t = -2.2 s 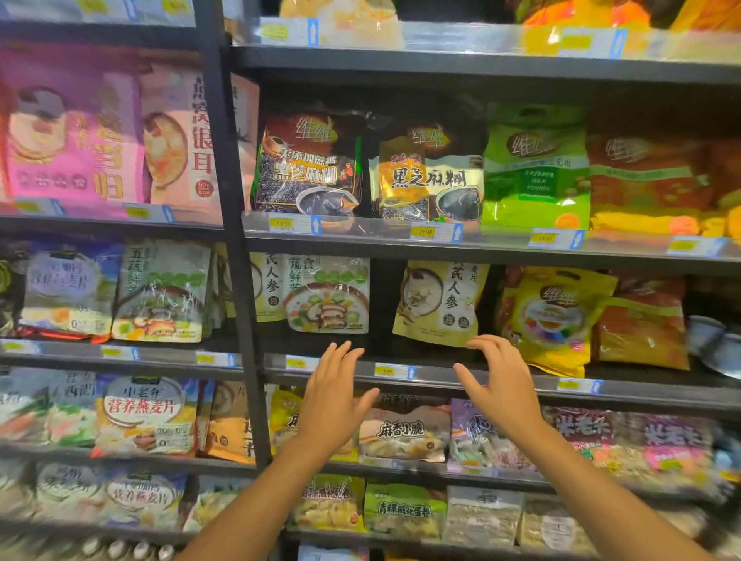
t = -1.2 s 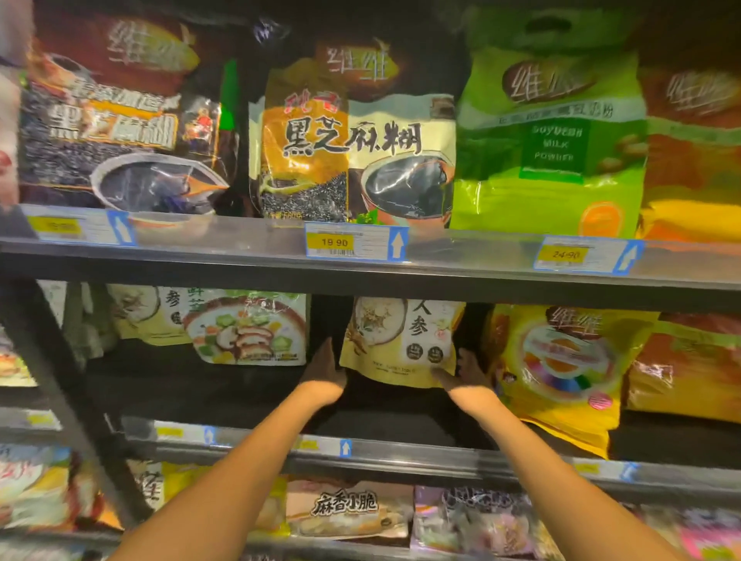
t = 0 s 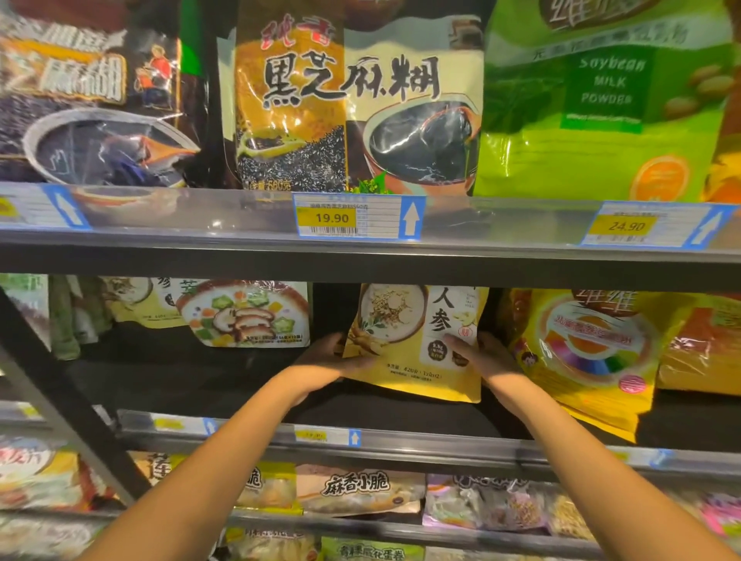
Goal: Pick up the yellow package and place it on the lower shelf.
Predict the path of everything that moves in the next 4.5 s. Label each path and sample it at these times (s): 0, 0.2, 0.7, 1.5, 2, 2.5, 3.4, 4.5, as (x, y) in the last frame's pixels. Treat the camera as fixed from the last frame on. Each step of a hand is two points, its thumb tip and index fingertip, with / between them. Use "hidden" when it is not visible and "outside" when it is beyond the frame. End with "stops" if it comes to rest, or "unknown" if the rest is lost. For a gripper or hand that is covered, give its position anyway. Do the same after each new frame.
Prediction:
yellow ginseng oatmeal package: (419, 333) (420, 333) (417, 337) (262, 525) outside outside outside outside
left hand: (380, 360)/(366, 342) (396, 357)/(384, 339) (386, 363)/(377, 345) outside/(223, 546) outside outside outside outside
right hand: (443, 336)/(457, 331) (437, 336)/(441, 327) (435, 334)/(444, 327) (328, 513)/(334, 481) outside outside outside outside

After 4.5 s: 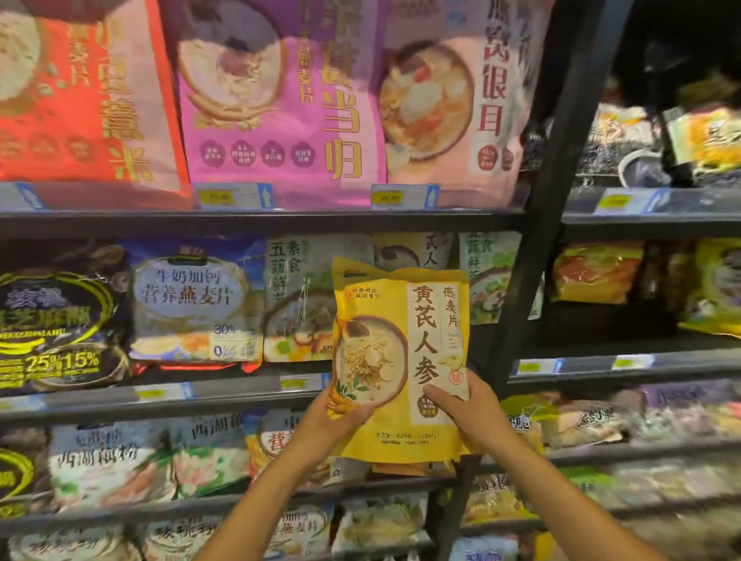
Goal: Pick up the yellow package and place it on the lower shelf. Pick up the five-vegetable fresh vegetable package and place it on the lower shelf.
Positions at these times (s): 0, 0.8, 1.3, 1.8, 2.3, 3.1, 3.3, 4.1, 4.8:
yellow ginseng oatmeal package: (401, 361) (416, 301) (418, 303) (421, 296) (415, 291) stops
left hand: (373, 411)/(362, 385) (399, 324)/(385, 310) (406, 330)/(376, 328) (400, 329)/(386, 327) (397, 332)/(391, 327) (384, 351)/(382, 328) (377, 379)/(371, 344) (516, 438)/(507, 388) (620, 372)/(592, 328)
right hand: (427, 390)/(432, 373) (438, 298)/(459, 297) (426, 331)/(466, 307) (418, 343)/(459, 314) (414, 331)/(443, 327) (414, 342)/(443, 309) (409, 374)/(435, 336) (577, 454)/(583, 406) (671, 385)/(677, 344)

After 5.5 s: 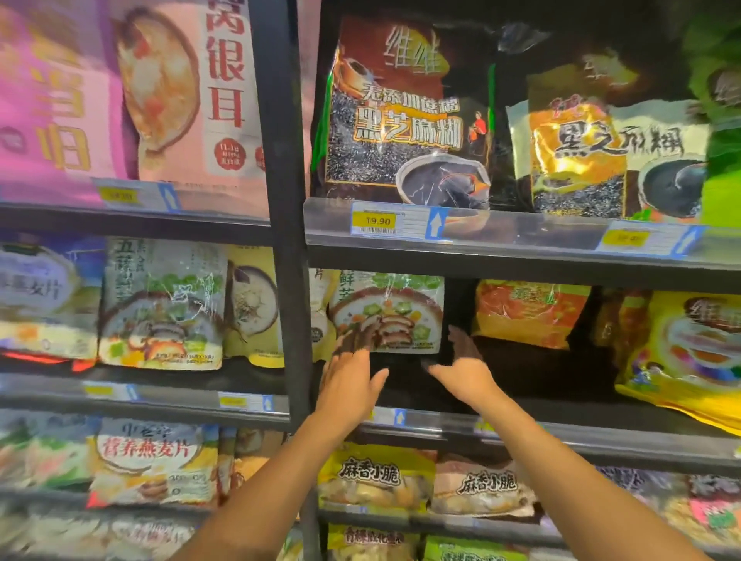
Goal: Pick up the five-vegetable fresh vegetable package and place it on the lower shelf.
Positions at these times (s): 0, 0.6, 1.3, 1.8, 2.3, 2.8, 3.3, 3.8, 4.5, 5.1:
white and green five-vegetable oatmeal package: (388, 310) (388, 310) (419, 321) (422, 324) (437, 326) (467, 365) (394, 538) outside hidden hidden
left hand: (384, 367)/(364, 364) (374, 361)/(345, 330) (404, 351)/(384, 330) (411, 344)/(374, 326) (410, 359)/(375, 339) (428, 417)/(383, 402) outside outside unknown
right hand: (424, 365)/(452, 338) (440, 343)/(444, 342) (457, 320)/(465, 303) (473, 311)/(466, 304) (490, 320)/(490, 314) (535, 381)/(524, 387) outside outside unknown

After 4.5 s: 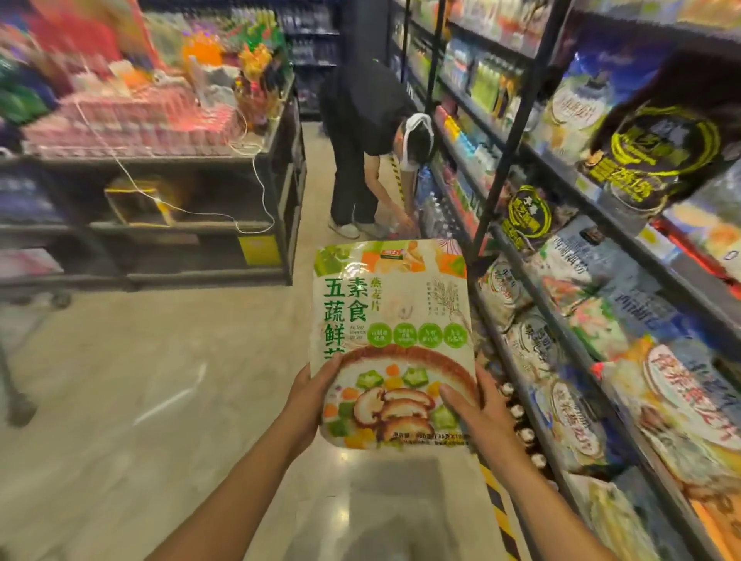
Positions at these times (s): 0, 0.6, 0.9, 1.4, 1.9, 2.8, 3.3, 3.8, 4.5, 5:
white and green five-vegetable oatmeal package: (394, 344) (392, 254) (422, 223) (548, 252) outside outside outside outside outside outside
left hand: (341, 356)/(348, 353) (350, 268)/(354, 267) (384, 228)/(390, 229) (510, 244)/(515, 252) (700, 246)/(700, 260) outside outside outside outside outside
right hand: (439, 383)/(465, 350) (424, 277)/(443, 268) (445, 252)/(471, 250) (556, 292)/(590, 300) outside outside outside outside outside outside

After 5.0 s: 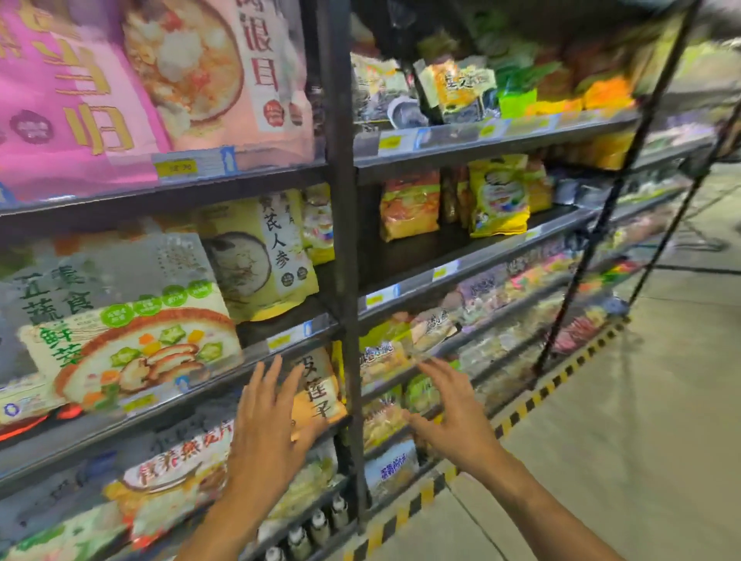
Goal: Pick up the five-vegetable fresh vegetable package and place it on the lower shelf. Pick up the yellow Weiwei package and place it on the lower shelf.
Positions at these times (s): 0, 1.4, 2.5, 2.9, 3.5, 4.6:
yellow Weiwei package with rainbow circle: (499, 197) (499, 197) (501, 200) (507, 197) (512, 205) (462, 256)
left hand: (323, 414)/(297, 366) (521, 256)/(510, 228) (502, 217)/(471, 220) (500, 214)/(467, 212) (503, 224)/(486, 223) (462, 298)/(443, 296)
right hand: (403, 409)/(415, 358) (556, 259)/(569, 237) (520, 206)/(521, 206) (519, 189)/(519, 181) (527, 186)/(511, 196) (478, 281)/(463, 255)

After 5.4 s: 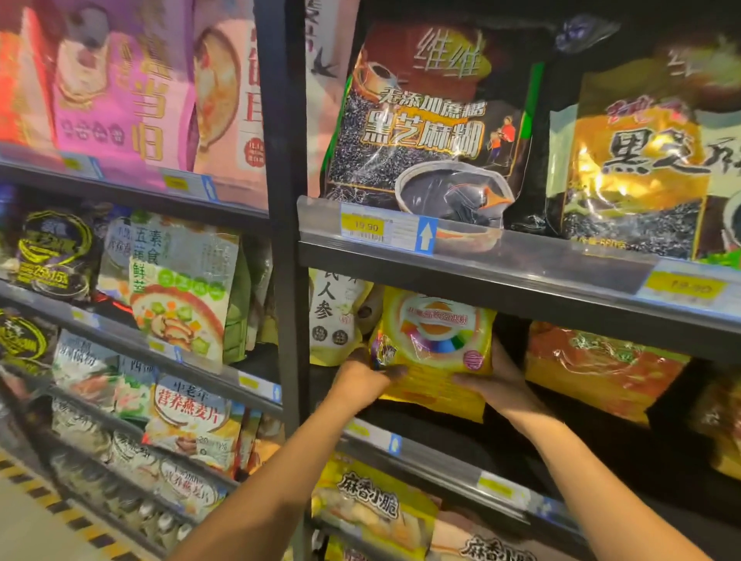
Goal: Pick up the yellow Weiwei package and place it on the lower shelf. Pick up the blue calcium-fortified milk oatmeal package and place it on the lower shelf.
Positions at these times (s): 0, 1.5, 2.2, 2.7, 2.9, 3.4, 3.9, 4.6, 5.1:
yellow Weiwei package with rainbow circle: (435, 345) (430, 335) (420, 330) (420, 330) (420, 330) hidden hidden hidden hidden
left hand: (408, 369)/(381, 358) (402, 358)/(379, 334) (389, 434)/(393, 377) (183, 523)/(167, 441) (59, 544)/(32, 462) outside outside outside outside
right hand: (454, 384)/(465, 336) (439, 367)/(469, 338) (428, 425)/(470, 403) (262, 511)/(301, 424) (157, 517)/(191, 424) outside outside outside outside

